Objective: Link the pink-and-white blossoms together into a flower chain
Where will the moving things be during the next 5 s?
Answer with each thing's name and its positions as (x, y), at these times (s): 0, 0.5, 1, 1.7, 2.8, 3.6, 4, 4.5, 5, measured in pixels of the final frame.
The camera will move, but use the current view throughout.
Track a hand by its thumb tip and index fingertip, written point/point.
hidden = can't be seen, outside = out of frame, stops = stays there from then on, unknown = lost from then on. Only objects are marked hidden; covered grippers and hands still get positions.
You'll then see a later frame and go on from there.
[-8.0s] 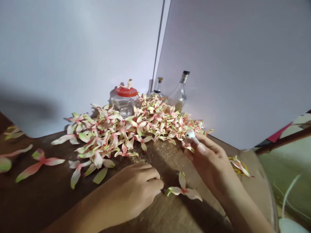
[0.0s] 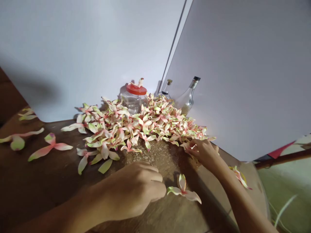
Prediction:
small bunch of pink-and-white blossoms: (191, 147) (189, 146) (166, 159) (161, 165) (160, 175) (159, 167) stops
left hand: (154, 186)/(149, 205) (156, 165)/(159, 166) (161, 165)/(156, 169) (162, 172)/(154, 180) (155, 172)/(150, 181) (159, 168)/(150, 178) (159, 166)/(148, 178) (161, 170)/(150, 179) (161, 168)/(148, 178)
right hand: (186, 147)/(189, 149) (186, 144)/(185, 142) (170, 158)/(167, 157) (170, 169)/(160, 160) (166, 182)/(164, 172) (166, 192)/(161, 163) (168, 180)/(167, 171) (170, 178)/(169, 173) (169, 176)/(168, 171)

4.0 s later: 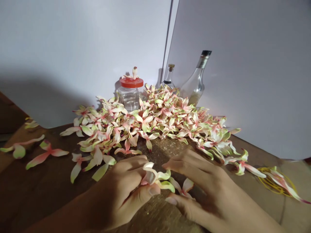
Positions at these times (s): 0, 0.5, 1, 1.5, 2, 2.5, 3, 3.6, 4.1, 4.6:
left hand: (155, 178)/(137, 197) (157, 184)/(141, 198) (157, 182)/(139, 197) (156, 181)/(142, 195) (153, 178)/(145, 195) (154, 179)/(153, 187) (157, 185)/(151, 197) (152, 182)/(149, 193) (150, 178)/(151, 192) (150, 176)/(150, 190)
right hand: (168, 199)/(168, 184) (170, 196)/(168, 189) (169, 193)/(168, 186) (164, 207)/(169, 180) (167, 203)/(166, 173) (166, 198)/(170, 180) (173, 206)/(168, 170) (174, 202)/(174, 176) (168, 203)/(170, 177) (171, 169)/(171, 174)

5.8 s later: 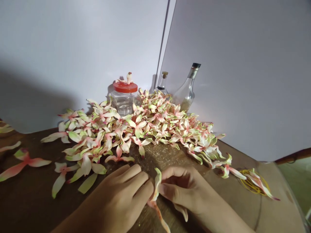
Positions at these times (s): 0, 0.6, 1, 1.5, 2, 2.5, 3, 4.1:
small bunch of pink-and-white blossoms: (155, 197) (153, 190) (147, 186) (131, 166) (124, 150) (146, 181) (126, 165) (151, 197)
pink-and-white blossom: hidden hidden hidden (194, 183) (164, 219) outside stops
pink-and-white blossom: hidden hidden hidden hidden hidden hidden (164, 200) outside
left hand: (143, 190)/(147, 202) (146, 189)/(150, 186) (146, 178)/(142, 193) (131, 150)/(130, 164) (120, 138)/(118, 154) (142, 173)/(131, 195) (131, 146)/(119, 172) (157, 197)/(155, 205)
right hand: (157, 201)/(156, 191) (154, 204)/(155, 194) (151, 210)/(156, 202) (220, 201)/(209, 196) unknown

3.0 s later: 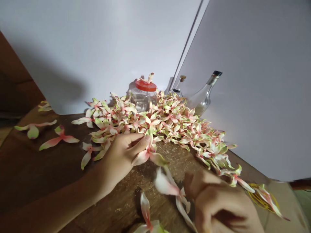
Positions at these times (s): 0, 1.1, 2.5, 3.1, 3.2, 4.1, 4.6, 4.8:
small bunch of pink-and-white blossoms: (148, 152) (168, 183) (168, 183) (168, 183) (167, 184) (168, 185) (168, 184) (167, 182)
pink-and-white blossom: (175, 190) (141, 222) stops
left hand: (155, 138)/(142, 157) (173, 184)/(172, 189) (169, 188)/(171, 186) (169, 187)/(170, 186) (169, 187)/(170, 185) (172, 186)/(169, 182) (172, 190)/(168, 183) (170, 186)/(169, 180)
right hand: (168, 199)/(166, 180) (168, 184)/(168, 200) (168, 182)/(164, 191) (167, 184)/(165, 193) (167, 185)/(165, 192) (168, 184)/(166, 190) (168, 183)/(165, 188) (167, 181)/(164, 190)

